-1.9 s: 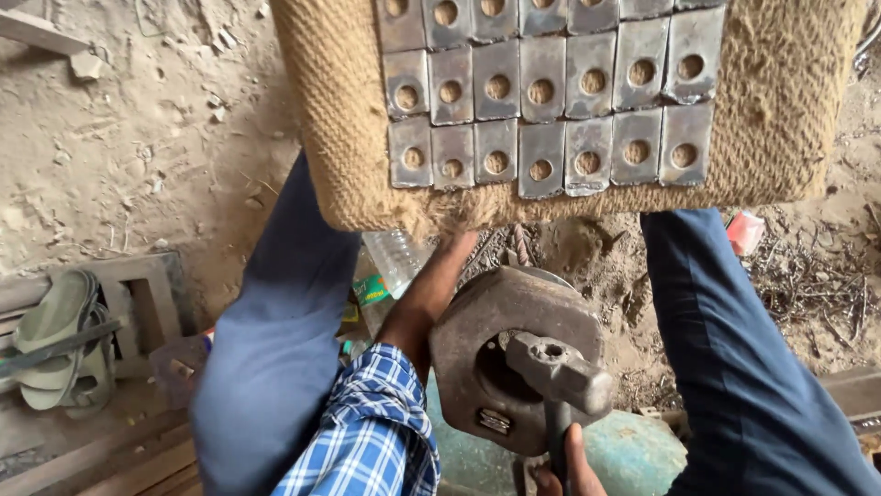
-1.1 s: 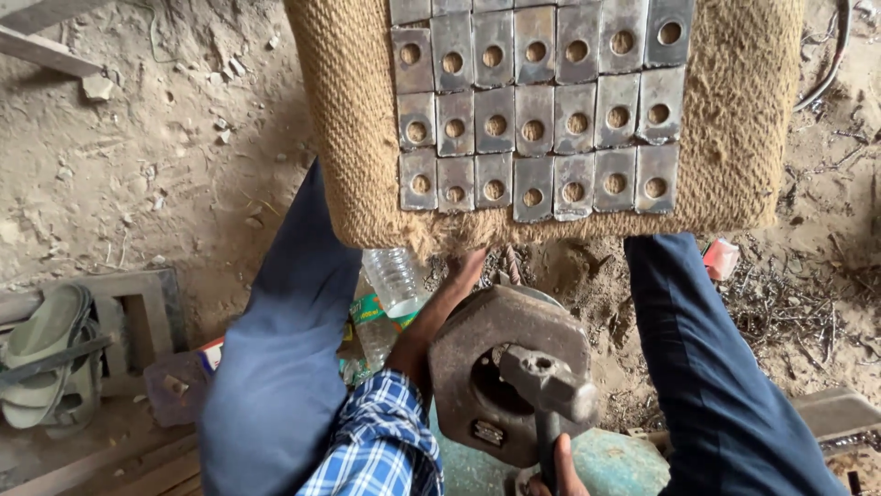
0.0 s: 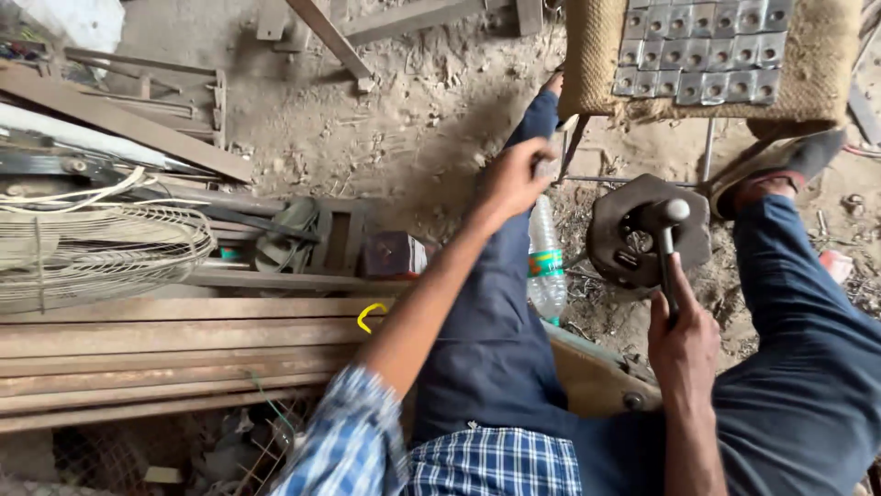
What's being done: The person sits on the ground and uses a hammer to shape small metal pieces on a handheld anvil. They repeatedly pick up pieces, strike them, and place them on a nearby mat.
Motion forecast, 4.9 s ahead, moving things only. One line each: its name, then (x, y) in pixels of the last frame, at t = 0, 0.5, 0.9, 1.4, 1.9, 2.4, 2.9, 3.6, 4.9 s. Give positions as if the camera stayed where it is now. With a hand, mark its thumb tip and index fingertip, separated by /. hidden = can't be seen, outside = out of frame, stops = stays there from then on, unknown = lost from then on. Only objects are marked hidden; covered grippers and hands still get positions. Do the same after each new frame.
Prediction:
ball-peen hammer: (666, 245) (663, 242) (660, 240) (661, 238) (662, 238) (656, 238) (654, 239) (676, 195) (633, 197)
small metal plate with hole: (545, 167) (470, 242) (471, 218) (467, 194) (577, 197) (609, 197) (613, 194) stops
left hand: (545, 175)/(551, 156) (471, 247)/(456, 230) (474, 224)/(466, 225) (471, 191)/(477, 192) (598, 193)/(588, 191) (616, 203)/(598, 199) (621, 198)/(610, 195) stops
right hand: (656, 294)/(676, 253) (653, 289)/(675, 247) (653, 288)/(673, 247) (653, 286)/(674, 245) (652, 290)/(674, 248) (647, 289)/(670, 246) (646, 290)/(665, 245) (671, 253)/(688, 210) (638, 250)/(646, 203)

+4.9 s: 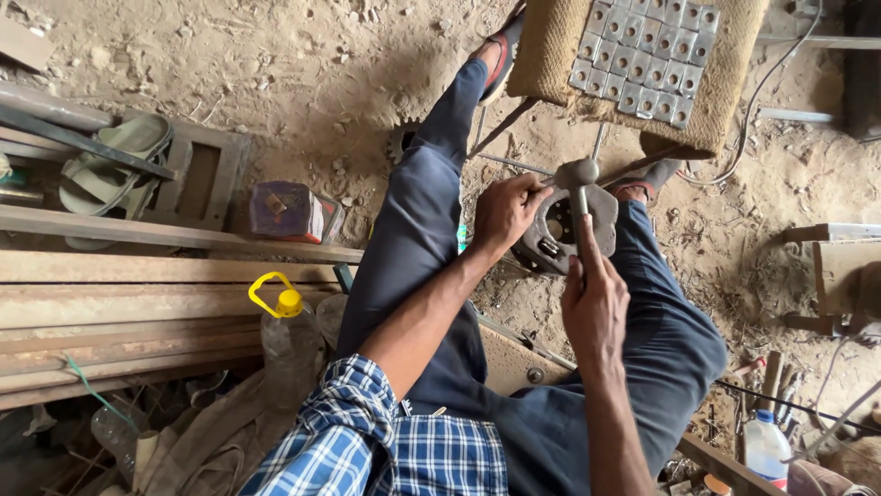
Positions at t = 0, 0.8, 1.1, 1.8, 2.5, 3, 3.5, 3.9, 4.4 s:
ball-peen hammer: (582, 204) (614, 202) (598, 197) (603, 209) (583, 202) (608, 201) (620, 226) (579, 253) (581, 252)
left hand: (551, 190)/(540, 194) (549, 191)/(539, 194) (548, 192)/(537, 195) (549, 193)/(539, 194) (549, 194)/(539, 196) (550, 191)/(541, 192) (547, 192)/(537, 195) (534, 184)/(533, 178) (537, 189)/(534, 187)
right hand: (577, 255)/(594, 212) (598, 253)/(620, 216) (596, 253)/(614, 213) (589, 263)/(609, 222) (580, 260)/(594, 222) (599, 256)/(618, 216) (602, 275)/(627, 243) (568, 298)/(588, 263) (569, 296)/(590, 261)

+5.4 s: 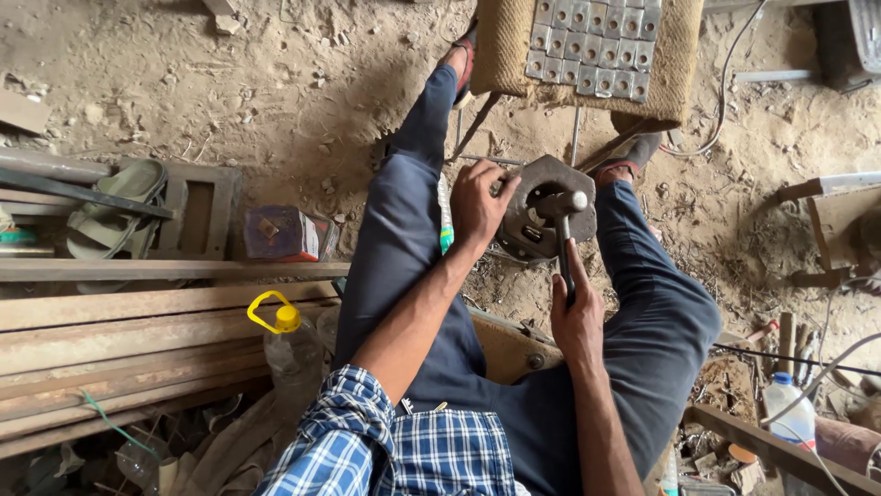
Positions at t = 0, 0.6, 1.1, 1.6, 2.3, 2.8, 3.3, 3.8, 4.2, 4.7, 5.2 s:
ball-peen hammer: (563, 231) (584, 194) (577, 179) (572, 176) (580, 175) (564, 215) (562, 235) (561, 224) (543, 195) (547, 184) (564, 222)
left hand: (521, 179)/(504, 181) (524, 180)/(512, 182) (523, 178)/(511, 183) (524, 178)/(511, 183) (523, 177)/(510, 182) (520, 178)/(510, 178) (525, 188)/(513, 183) (510, 182)/(505, 180) (510, 184)/(485, 185) (510, 185)/(486, 188) (503, 177)/(499, 173)
right hand: (557, 276)/(574, 238) (578, 246)/(596, 205) (575, 230)/(586, 188) (573, 227)/(585, 184) (576, 232)/(590, 191) (564, 267)/(572, 227) (560, 284)/(571, 241) (561, 271)/(573, 235) (549, 242)/(556, 204) (551, 236)/(556, 195) (558, 270)/(574, 232)

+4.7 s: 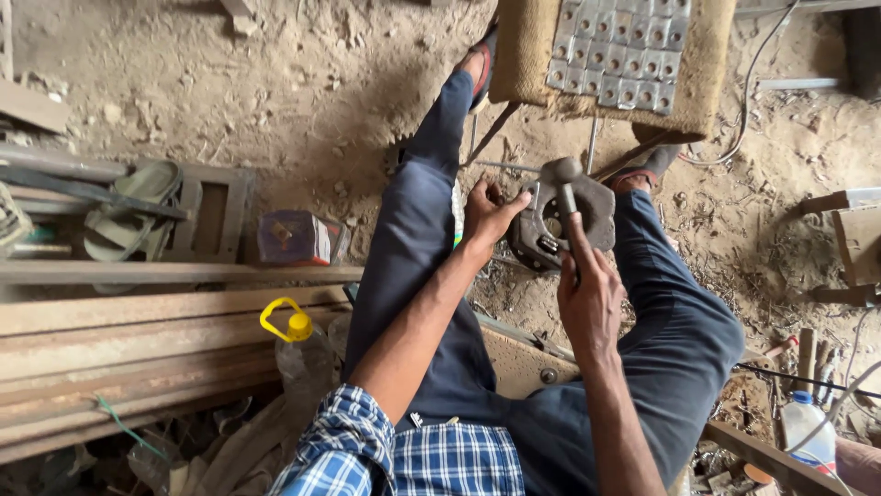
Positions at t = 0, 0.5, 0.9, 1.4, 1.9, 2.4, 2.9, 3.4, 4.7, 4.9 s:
ball-peen hammer: (567, 201) (582, 239) (585, 246) (579, 242) (585, 241) (572, 239) (568, 239) (571, 237) (602, 244) (590, 241)
small metal plate with hole: (529, 193) (517, 186) (504, 184) (493, 187) (628, 8) outside outside outside hidden hidden
left hand: (526, 197)/(502, 199) (520, 189)/(515, 185) (502, 193)/(504, 173) (476, 171)/(491, 176) (627, 20)/(637, 9) outside outside outside (524, 230)/(524, 204) (549, 260)/(552, 218)
right hand: (569, 254)/(576, 213) (575, 288)/(593, 250) (578, 290)/(598, 253) (574, 294)/(589, 257) (580, 293)/(595, 253) (566, 288)/(583, 248) (563, 289)/(580, 248) (564, 287)/(582, 247) (588, 285)/(612, 252) (583, 285)/(603, 250)

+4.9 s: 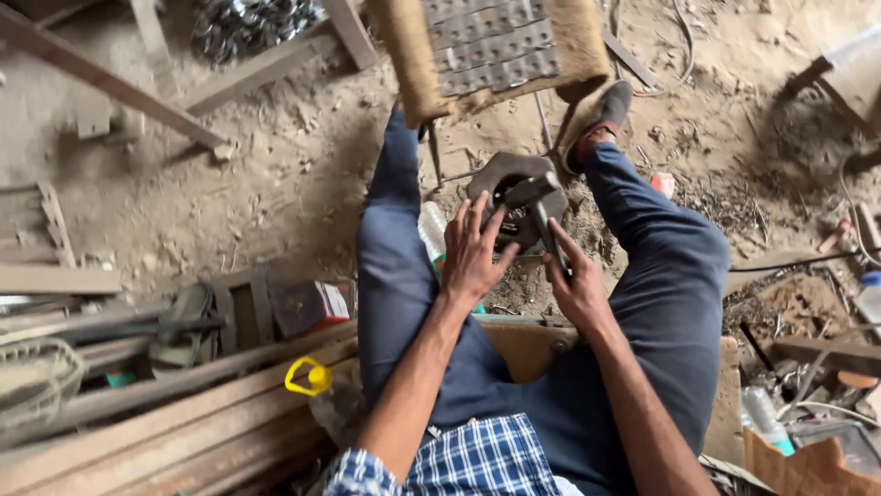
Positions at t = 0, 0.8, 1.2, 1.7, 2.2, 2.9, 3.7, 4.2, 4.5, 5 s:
small metal plate with hole: hidden hidden hidden hidden hidden hidden hidden hidden (509, 229) (484, 207)
left hand: (514, 245)/(499, 208) (533, 251)/(505, 201) (523, 246)/(511, 221) (522, 246)/(514, 238) (524, 246)/(518, 239) (521, 241)/(516, 233) (520, 244)/(532, 231) (527, 241)/(527, 233) (524, 234)/(526, 227) (476, 202)/(476, 197)

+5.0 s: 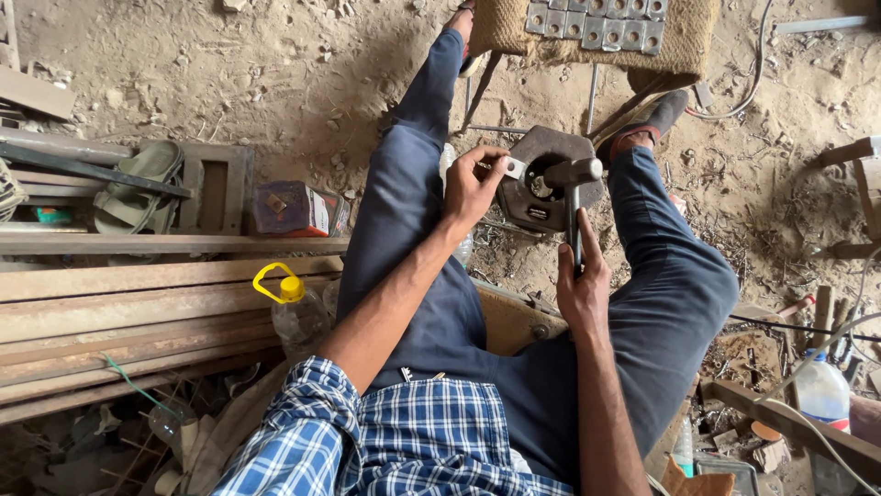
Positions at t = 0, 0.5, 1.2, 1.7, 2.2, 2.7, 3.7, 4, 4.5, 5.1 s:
ball-peen hammer: (571, 203) (572, 202) (576, 201) (577, 204) (573, 201) (557, 170) (527, 172) (524, 173) (535, 171) (565, 181)
left hand: (509, 159)/(510, 155) (517, 160)/(502, 139) (516, 174)/(515, 148) (515, 174)/(512, 145) (494, 165)/(510, 142) (482, 164)/(498, 136) (489, 151)/(496, 139) (497, 155)/(502, 140) (482, 157)/(493, 137) (502, 148)/(502, 142)
right hand: (565, 244)/(584, 209) (563, 246)/(583, 211) (563, 252)/(578, 218) (561, 249)/(581, 214) (562, 247)/(581, 211) (551, 221)/(564, 180) (535, 223)/(536, 181) (530, 222)/(534, 179) (539, 219)/(545, 178) (560, 223)/(579, 188)

